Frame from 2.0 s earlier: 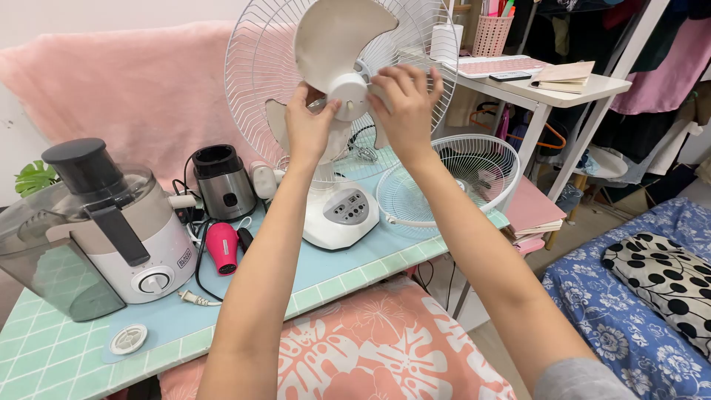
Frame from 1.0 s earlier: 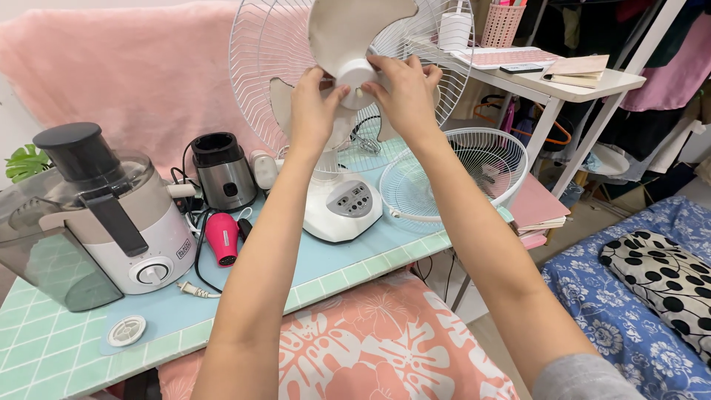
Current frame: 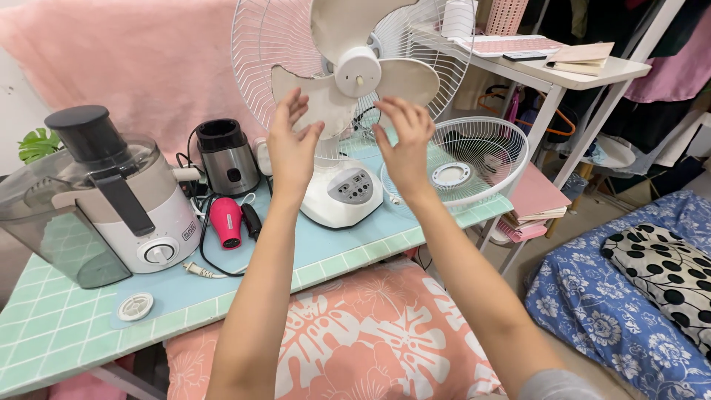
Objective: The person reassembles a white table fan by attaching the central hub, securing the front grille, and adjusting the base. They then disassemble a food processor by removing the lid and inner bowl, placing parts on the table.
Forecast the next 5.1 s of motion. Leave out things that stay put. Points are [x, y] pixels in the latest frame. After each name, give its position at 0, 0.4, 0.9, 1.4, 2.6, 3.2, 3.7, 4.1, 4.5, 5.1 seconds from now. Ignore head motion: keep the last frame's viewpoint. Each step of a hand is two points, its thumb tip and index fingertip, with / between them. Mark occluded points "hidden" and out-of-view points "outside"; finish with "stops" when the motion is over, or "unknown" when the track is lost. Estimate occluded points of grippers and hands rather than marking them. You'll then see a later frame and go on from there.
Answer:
small white round blade cap: [136, 307] [136, 307] [136, 307] [136, 307] [274, 195] [364, 111] [374, 95] [378, 97] [368, 91] [373, 88]
left hand: [320, 125]/[297, 88] [282, 186]/[260, 155] [178, 259]/[149, 240] [164, 317]/[117, 296] [270, 209]/[272, 194] [356, 128]/[360, 119] [362, 106]/[358, 86] [367, 107]/[366, 79] [356, 99]/[355, 82] [358, 96]/[357, 81]
right hand: [372, 130]/[376, 105] [327, 174]/[327, 152] [236, 239]/[228, 220] [171, 312]/[154, 285] [274, 209]/[286, 189] [361, 124]/[373, 103] [380, 115]/[392, 82] [375, 110]/[385, 86] [362, 102]/[375, 81] [366, 101]/[382, 84]

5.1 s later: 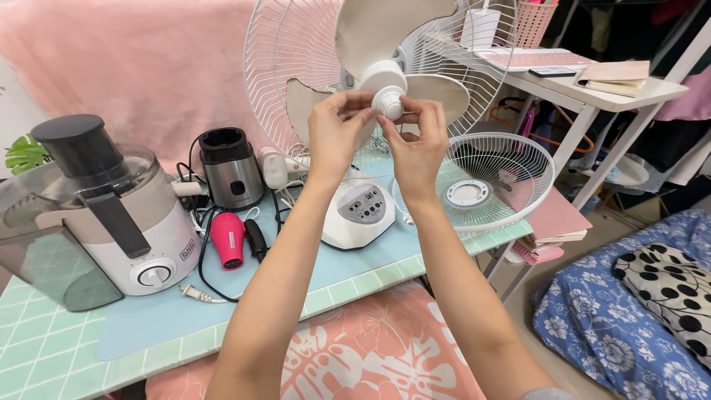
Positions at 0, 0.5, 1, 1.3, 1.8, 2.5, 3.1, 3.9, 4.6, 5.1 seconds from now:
left hand: [372, 110]/[371, 95] [371, 109]/[371, 94] [371, 104]/[373, 90] [372, 104]/[372, 89] [371, 122]/[374, 112] [369, 103]/[366, 89] [368, 92]/[352, 77] [370, 80]/[362, 71] stops
right hand: [380, 117]/[399, 99] [379, 116]/[400, 103] [380, 113]/[400, 100] [379, 115]/[400, 101] [382, 132]/[400, 118] [381, 117]/[394, 95] [372, 106]/[396, 99] [379, 117]/[386, 89] [376, 113]/[394, 97] [365, 111]/[392, 83]

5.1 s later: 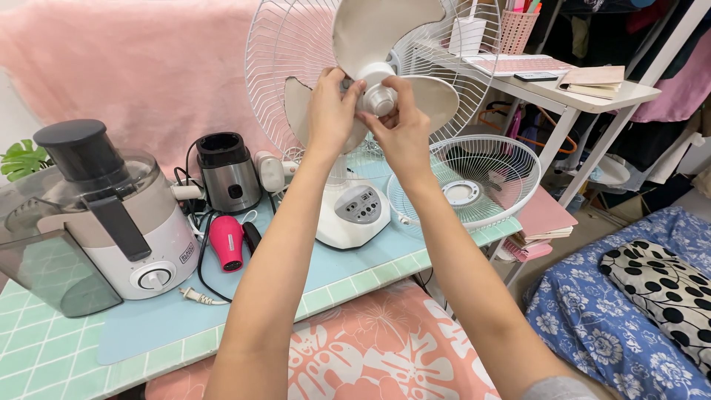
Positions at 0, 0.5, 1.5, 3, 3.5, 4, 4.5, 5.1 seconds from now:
left hand: [361, 81]/[355, 74] [363, 81]/[358, 73] [365, 81]/[358, 76] [367, 80]/[359, 73] [367, 80]/[359, 75] [366, 79]/[358, 74] [367, 76]/[355, 60] [368, 77]/[357, 61]
right hand: [359, 112]/[384, 86] [362, 105]/[392, 99] [368, 107]/[386, 90] [373, 110]/[387, 88] [364, 109]/[384, 83] [368, 111]/[393, 89] [377, 113]/[384, 84] [371, 115]/[387, 84]

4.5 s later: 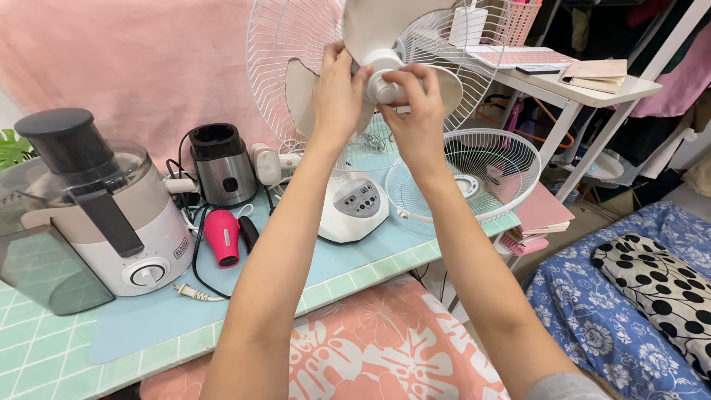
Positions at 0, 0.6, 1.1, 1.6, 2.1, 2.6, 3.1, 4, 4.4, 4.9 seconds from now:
right hand: [378, 105]/[385, 75] [372, 107]/[389, 75] [375, 98]/[397, 80] [365, 90]/[392, 78] [378, 102]/[391, 81] [372, 96]/[396, 93] [373, 93]/[394, 95] [379, 105]/[393, 80] [371, 94]/[394, 94] [369, 94]/[398, 81]

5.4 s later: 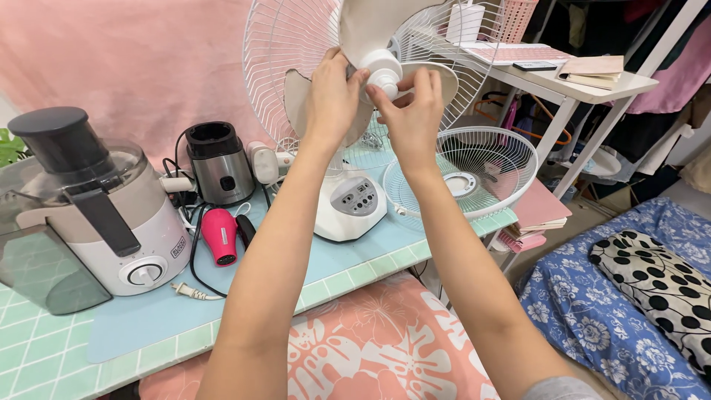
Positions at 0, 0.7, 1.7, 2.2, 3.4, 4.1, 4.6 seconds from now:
right hand: [368, 89]/[396, 89] [371, 100]/[390, 82] [375, 104]/[387, 80] [381, 109]/[374, 79] [370, 108]/[387, 74] [380, 107]/[375, 79] [371, 103]/[389, 91]

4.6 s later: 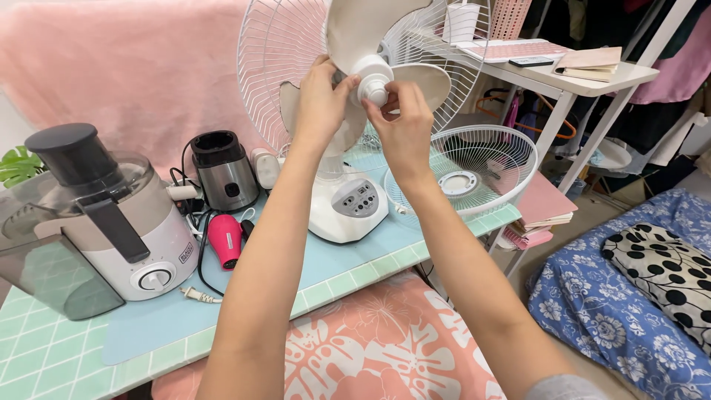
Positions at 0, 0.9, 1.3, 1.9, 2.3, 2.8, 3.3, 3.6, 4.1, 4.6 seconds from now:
right hand: [365, 102]/[382, 89] [370, 85]/[374, 116] [363, 94]/[381, 95] [364, 94]/[384, 97] [371, 108]/[376, 84] [366, 95]/[384, 92] [378, 109]/[363, 89] [366, 94]/[394, 83] [373, 110]/[366, 92] [364, 91]/[384, 94]

